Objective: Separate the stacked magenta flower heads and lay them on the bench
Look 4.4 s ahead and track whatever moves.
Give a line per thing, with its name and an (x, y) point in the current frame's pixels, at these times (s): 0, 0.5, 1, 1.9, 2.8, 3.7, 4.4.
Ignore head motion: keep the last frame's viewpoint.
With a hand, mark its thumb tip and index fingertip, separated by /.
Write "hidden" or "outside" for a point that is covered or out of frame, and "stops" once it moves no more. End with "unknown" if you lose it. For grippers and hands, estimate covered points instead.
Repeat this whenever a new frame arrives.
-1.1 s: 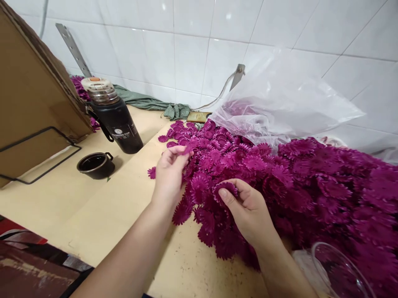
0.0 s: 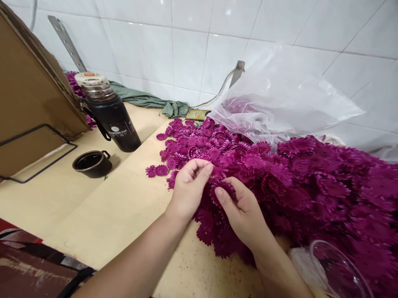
stack of magenta flower heads: (223, 191) (236, 183) (228, 183) (230, 182) (225, 188) (220, 198) (228, 182)
left hand: (210, 163)/(210, 168) (210, 167)/(217, 160) (221, 173)/(221, 175) (203, 163)/(202, 152) (192, 153)/(187, 149) (190, 151)/(188, 154) (234, 184)/(237, 175)
right hand: (218, 187)/(217, 194) (228, 179)/(226, 188) (225, 180)/(223, 189) (224, 180)/(223, 184) (220, 186)/(220, 196) (213, 193)/(212, 200) (233, 175)/(236, 196)

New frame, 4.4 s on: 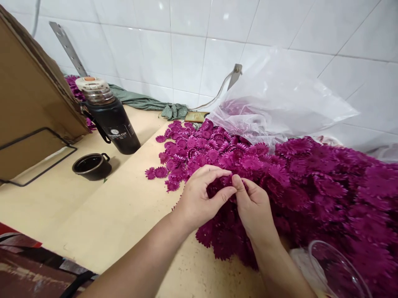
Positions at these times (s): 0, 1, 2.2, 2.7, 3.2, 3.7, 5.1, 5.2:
stack of magenta flower heads: (226, 184) (234, 185) (222, 193) (222, 190) (215, 193) (220, 188) (226, 288) (248, 272)
left hand: (232, 185)/(235, 176) (202, 165)/(206, 156) (192, 159)/(191, 152) (236, 191)/(238, 183) (205, 162)/(203, 171) (196, 160)/(195, 157) (187, 178)/(184, 168) (198, 183)/(195, 162)
right hand: (231, 176)/(234, 197) (233, 177)/(233, 194) (217, 192)/(211, 192) (232, 176)/(234, 199) (215, 190)/(216, 197) (221, 190)/(215, 188) (222, 275)/(218, 286) (239, 266)/(233, 262)

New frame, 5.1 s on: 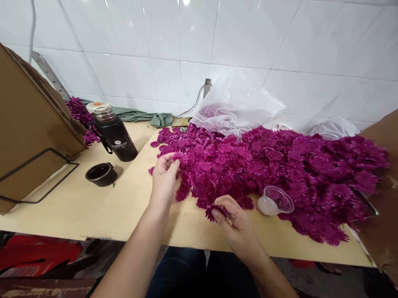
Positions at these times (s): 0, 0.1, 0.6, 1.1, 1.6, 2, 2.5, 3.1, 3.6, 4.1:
stack of magenta flower heads: (217, 212) (228, 203) (230, 199) (228, 195) (234, 202) (233, 199) (231, 213) (236, 197) (233, 204) (236, 199)
left hand: (185, 161)/(181, 157) (193, 164)/(189, 152) (238, 203)/(238, 189) (223, 178)/(220, 180) (207, 161)/(204, 153) (237, 199)/(238, 190) (207, 161)/(203, 162) (236, 196)/(239, 188) (213, 171)/(214, 176) (235, 194)/(240, 187)
right hand: (214, 206)/(213, 214) (223, 200)/(220, 202) (234, 188)/(233, 202) (226, 193)/(222, 196) (230, 200)/(224, 199) (238, 189)/(233, 205) (229, 208)/(227, 213) (239, 192)/(237, 208) (229, 207)/(226, 213) (238, 197)/(235, 209)

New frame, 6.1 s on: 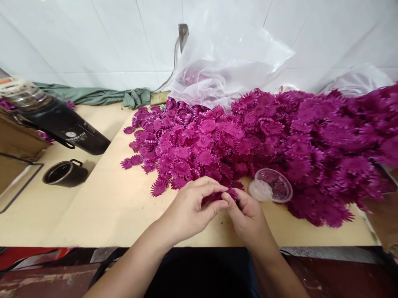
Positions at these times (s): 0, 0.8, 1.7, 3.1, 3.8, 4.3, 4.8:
stack of magenta flower heads: (224, 195) (226, 196) (204, 169) (160, 176) (168, 179) stops
bunch of loose magenta flower heads: hidden (209, 140) (209, 140) (194, 137) (372, 93) (365, 130) (360, 114)
left hand: (226, 201)/(232, 195) (226, 193)/(225, 201) (187, 160)/(204, 166) (165, 179)/(166, 178) (170, 184)/(170, 179) unknown
right hand: (221, 193)/(219, 205) (224, 196)/(231, 214) (217, 189)/(211, 167) (214, 132)/(204, 133) (372, 92)/(367, 86) (325, 118)/(331, 118) (357, 97)/(379, 86)

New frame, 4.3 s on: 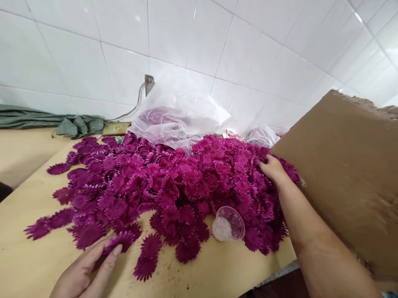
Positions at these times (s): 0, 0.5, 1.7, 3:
stack of magenta flower heads: (117, 242) (116, 245) (47, 253) (95, 243)
bunch of loose magenta flower heads: (274, 168) (269, 161) hidden hidden
bunch of loose magenta flower heads: hidden hidden (131, 230) (212, 145)
right hand: (254, 159)/(257, 158) (265, 151)/(273, 146) (114, 258)/(115, 244) (209, 145)/(211, 141)

